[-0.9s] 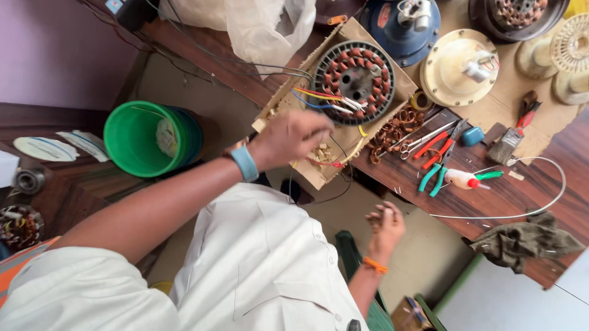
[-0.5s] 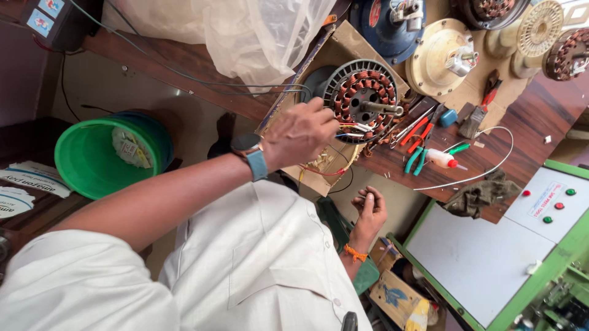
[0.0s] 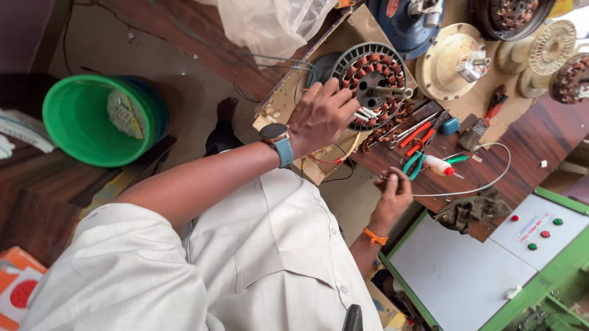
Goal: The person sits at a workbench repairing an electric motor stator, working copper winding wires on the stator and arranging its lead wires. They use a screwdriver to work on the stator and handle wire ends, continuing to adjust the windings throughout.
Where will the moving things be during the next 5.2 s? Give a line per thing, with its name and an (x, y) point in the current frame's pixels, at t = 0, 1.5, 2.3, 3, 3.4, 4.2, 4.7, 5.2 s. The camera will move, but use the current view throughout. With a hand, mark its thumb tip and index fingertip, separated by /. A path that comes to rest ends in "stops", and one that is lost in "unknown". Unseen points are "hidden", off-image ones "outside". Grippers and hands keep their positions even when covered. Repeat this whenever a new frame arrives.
left hand: (350, 113)/(351, 108) (363, 101)/(369, 99) (361, 98)/(367, 94) (363, 102)/(369, 94) (360, 107)/(365, 100) (357, 100)/(358, 97) (362, 99)/(358, 97) (361, 105)/(357, 99)
right hand: (395, 174)/(392, 167) (385, 109)/(387, 99) (379, 103)/(380, 95) (377, 101)/(379, 93) (373, 104)/(377, 96) (375, 104)/(375, 97) (369, 106)/(375, 98) (367, 111)/(372, 104)

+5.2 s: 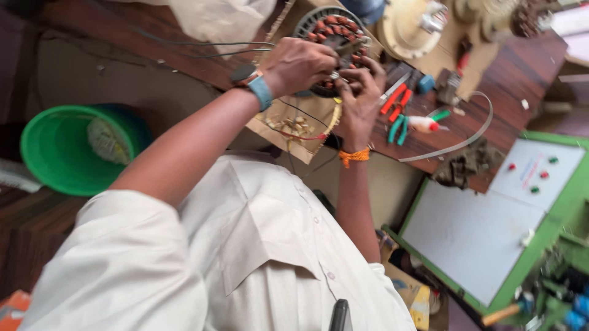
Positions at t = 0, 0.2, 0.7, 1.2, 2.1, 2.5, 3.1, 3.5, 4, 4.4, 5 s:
small folded piece of sandpaper: hidden hidden hidden hidden hidden hidden (369, 169) (357, 142) (355, 144) (367, 72) hidden
left hand: (330, 77)/(325, 71) (331, 75)/(323, 72) (313, 77)/(328, 77) (308, 70)/(316, 75) (271, 165)/(270, 162) (312, 154)/(297, 155) (371, 162)/(368, 153) (357, 134)/(354, 129) (354, 134)/(350, 131) (298, 83)/(294, 43) (324, 61)/(334, 47)
right hand: (338, 82)/(341, 74) (339, 79)/(344, 71) (338, 197)/(336, 192) (343, 222)/(341, 217) (429, 122)/(436, 115) (382, 156)/(390, 147) (369, 167)/(372, 168) (358, 148)/(358, 137) (362, 148)/(362, 143) (373, 75)/(373, 71) (352, 64)/(368, 20)

